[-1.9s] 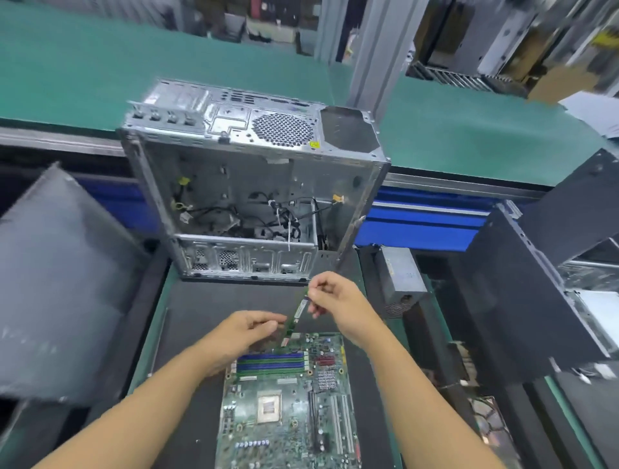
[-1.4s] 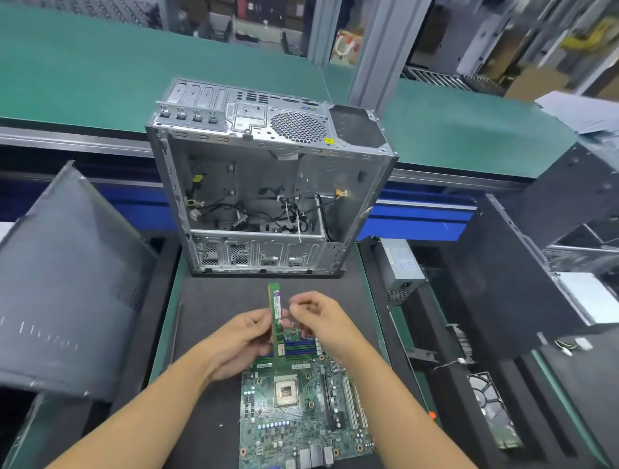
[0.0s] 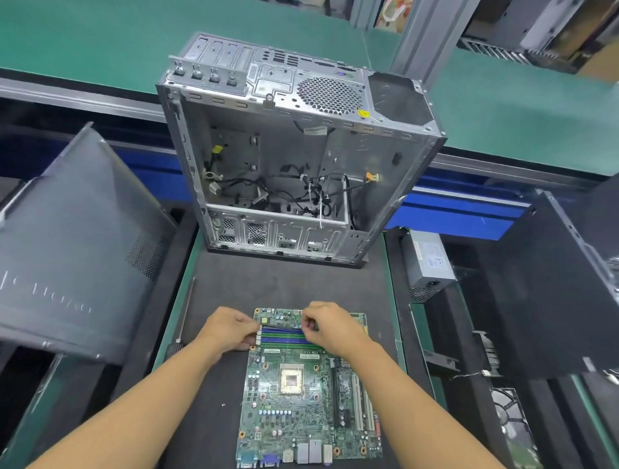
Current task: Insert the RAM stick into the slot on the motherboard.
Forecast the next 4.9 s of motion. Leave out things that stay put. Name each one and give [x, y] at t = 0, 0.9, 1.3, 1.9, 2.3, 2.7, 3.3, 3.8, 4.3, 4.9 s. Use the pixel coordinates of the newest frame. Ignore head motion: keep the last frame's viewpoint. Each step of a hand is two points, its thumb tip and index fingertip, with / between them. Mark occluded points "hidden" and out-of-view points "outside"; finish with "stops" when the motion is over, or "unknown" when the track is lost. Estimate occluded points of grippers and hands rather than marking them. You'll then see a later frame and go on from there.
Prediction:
green RAM stick: [283, 330] [297, 331] stops
left hand: [257, 326]/[257, 330] [273, 325]/[275, 325] [273, 326]/[271, 327] [267, 324]/[267, 329] [267, 327]/[266, 331] [264, 328]/[264, 332] [267, 327]/[257, 334] [269, 325]/[256, 333] [272, 327]/[252, 336] [276, 326]/[253, 334]
right hand: [310, 324]/[305, 328] [323, 314]/[319, 312] [334, 327]/[335, 342] [339, 329]/[333, 338] [331, 330]/[327, 333] [331, 327]/[326, 330] [324, 327]/[329, 332] [321, 322]/[336, 331] [316, 323]/[335, 334] [309, 326]/[335, 327]

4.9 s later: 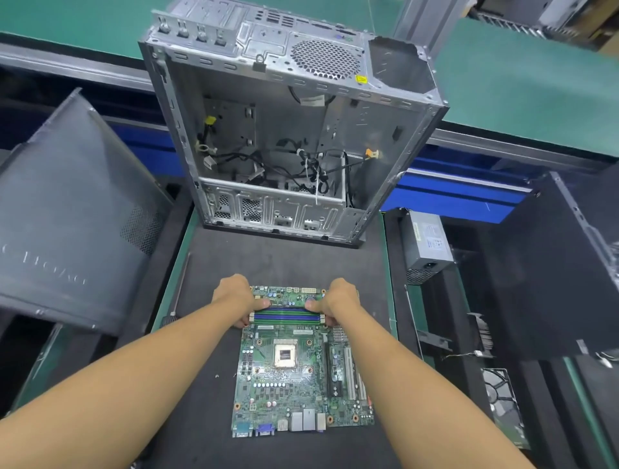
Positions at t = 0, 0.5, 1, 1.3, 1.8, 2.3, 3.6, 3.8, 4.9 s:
black electric screwdriver: [169, 328] [169, 328] [169, 328] [169, 328] [169, 328] [169, 328] [148, 391] [129, 391] [112, 387]
left hand: [271, 302]/[247, 309] [269, 300]/[247, 304] [263, 300]/[244, 309] [267, 299]/[250, 314] [241, 311]/[248, 320] [240, 317]/[246, 314] [186, 344]/[158, 333] [164, 341]/[143, 340] [196, 260]/[187, 249]
right hand: [304, 303]/[329, 305] [303, 303]/[328, 304] [310, 303]/[327, 316] [325, 307]/[333, 319] [316, 338]/[318, 345] [274, 450]/[287, 414] [290, 427]/[294, 405] [289, 427]/[294, 410] [293, 428]/[298, 396]

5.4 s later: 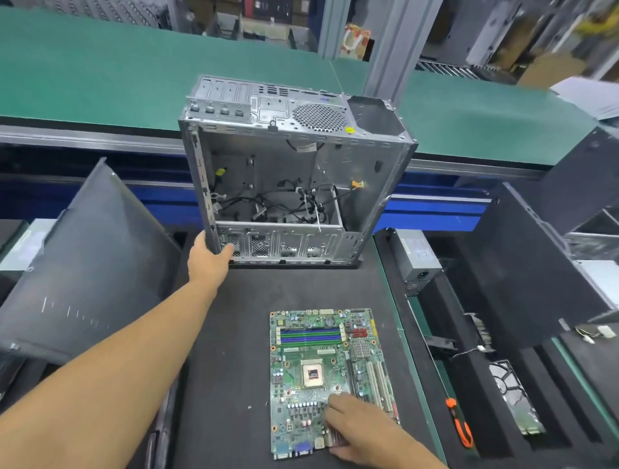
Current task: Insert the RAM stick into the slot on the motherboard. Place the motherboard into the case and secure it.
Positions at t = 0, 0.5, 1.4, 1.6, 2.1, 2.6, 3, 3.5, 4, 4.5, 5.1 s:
green motherboard: [328, 380] [325, 369] [394, 344] [435, 360] [472, 402] [480, 394] [474, 392] [461, 396] stops
open metal computer case: [295, 176] [290, 174] [294, 182] [294, 182] [294, 182] [294, 182] [294, 182] [294, 182] [298, 181] [306, 232] [304, 268]
left hand: [231, 243]/[206, 232] [222, 216]/[218, 214] [301, 298]/[305, 300] [341, 319]/[343, 316] [388, 356]/[388, 351] [402, 375]/[394, 352] [351, 342]/[358, 339] [201, 210]/[163, 197] [214, 208]/[210, 202] [220, 224]/[201, 232] [225, 254]/[213, 257]
right hand: [329, 439]/[326, 413] [342, 458]/[341, 427] [405, 423]/[395, 403] [463, 427]/[440, 412] outside/[481, 447] [516, 457]/[487, 431] [485, 446]/[466, 414] [368, 219]/[386, 215] [377, 211]/[380, 210] [398, 225]/[396, 227] [384, 243]/[388, 251]

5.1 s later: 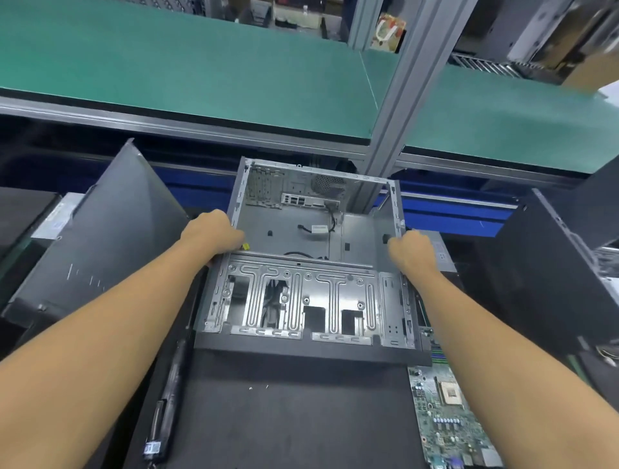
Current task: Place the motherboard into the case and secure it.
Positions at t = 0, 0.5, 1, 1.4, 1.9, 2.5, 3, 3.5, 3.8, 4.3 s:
open metal computer case: [314, 259] [311, 285] [309, 311] [307, 317] [306, 306] [303, 303] [309, 284] [304, 254] [290, 270] [299, 295]
left hand: [238, 239]/[226, 241] [232, 265]/[221, 268] [227, 286]/[213, 289] [227, 293]/[211, 299] [233, 263]/[221, 267] [126, 250]/[130, 252] [176, 278]/[188, 285] [160, 247]/[187, 254] [131, 235]/[135, 223] [228, 286]/[220, 230]
right hand: [397, 241]/[401, 249] [392, 262]/[396, 271] [396, 282]/[403, 289] [389, 288]/[401, 290] [335, 283]/[341, 272] [298, 290]/[329, 304] [304, 250]/[329, 272] [303, 224]/[292, 232] [276, 225]/[269, 224] [284, 249]/[280, 249]

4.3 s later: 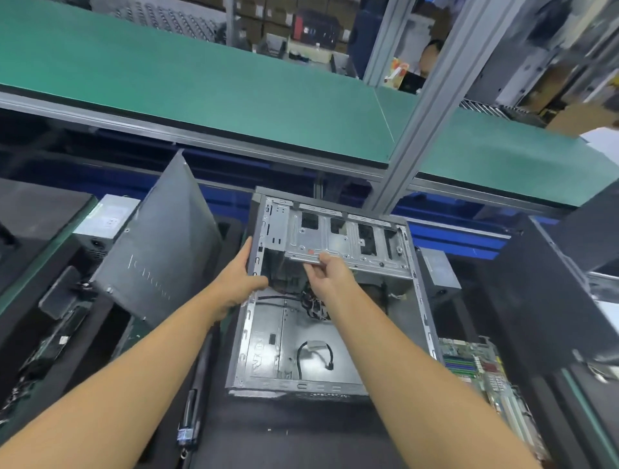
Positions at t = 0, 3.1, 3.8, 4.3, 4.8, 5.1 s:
green motherboard: [484, 392] [484, 392] [493, 399] [496, 403] [511, 396] [536, 342]
left hand: [266, 284]/[259, 235] [316, 288]/[309, 291] [399, 312]/[390, 321] [381, 324]/[376, 331] [381, 306]/[373, 318] [363, 303]/[355, 312]
right hand: [314, 255]/[310, 255] [368, 318]/[355, 316] [505, 457]/[479, 431] [507, 467]/[484, 438] [526, 451]/[511, 434] [516, 402]/[518, 383]

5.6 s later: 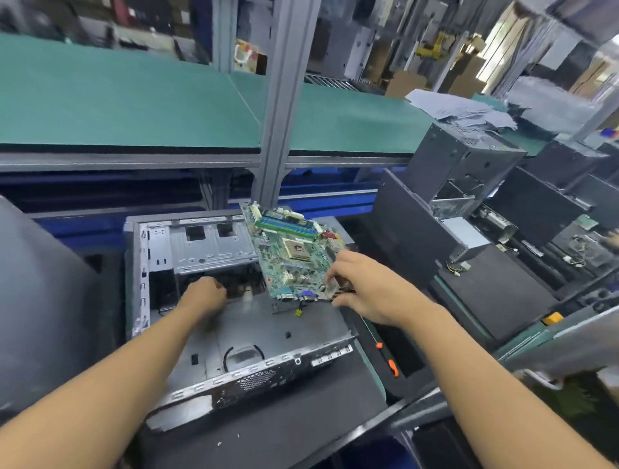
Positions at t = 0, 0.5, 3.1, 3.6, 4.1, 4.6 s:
green motherboard: [301, 253] [249, 314] [257, 313] [252, 315] [249, 310] [251, 306]
left hand: [219, 291]/[223, 302] [192, 295]/[198, 291] [232, 281]/[203, 280] [216, 290]/[210, 289] [211, 355]/[215, 355] [224, 384]/[235, 383]
right hand: [328, 300]/[324, 279] [292, 349]/[278, 324] [273, 341]/[269, 322] [269, 342]/[264, 321] [267, 341]/[267, 326] [267, 336]/[266, 319]

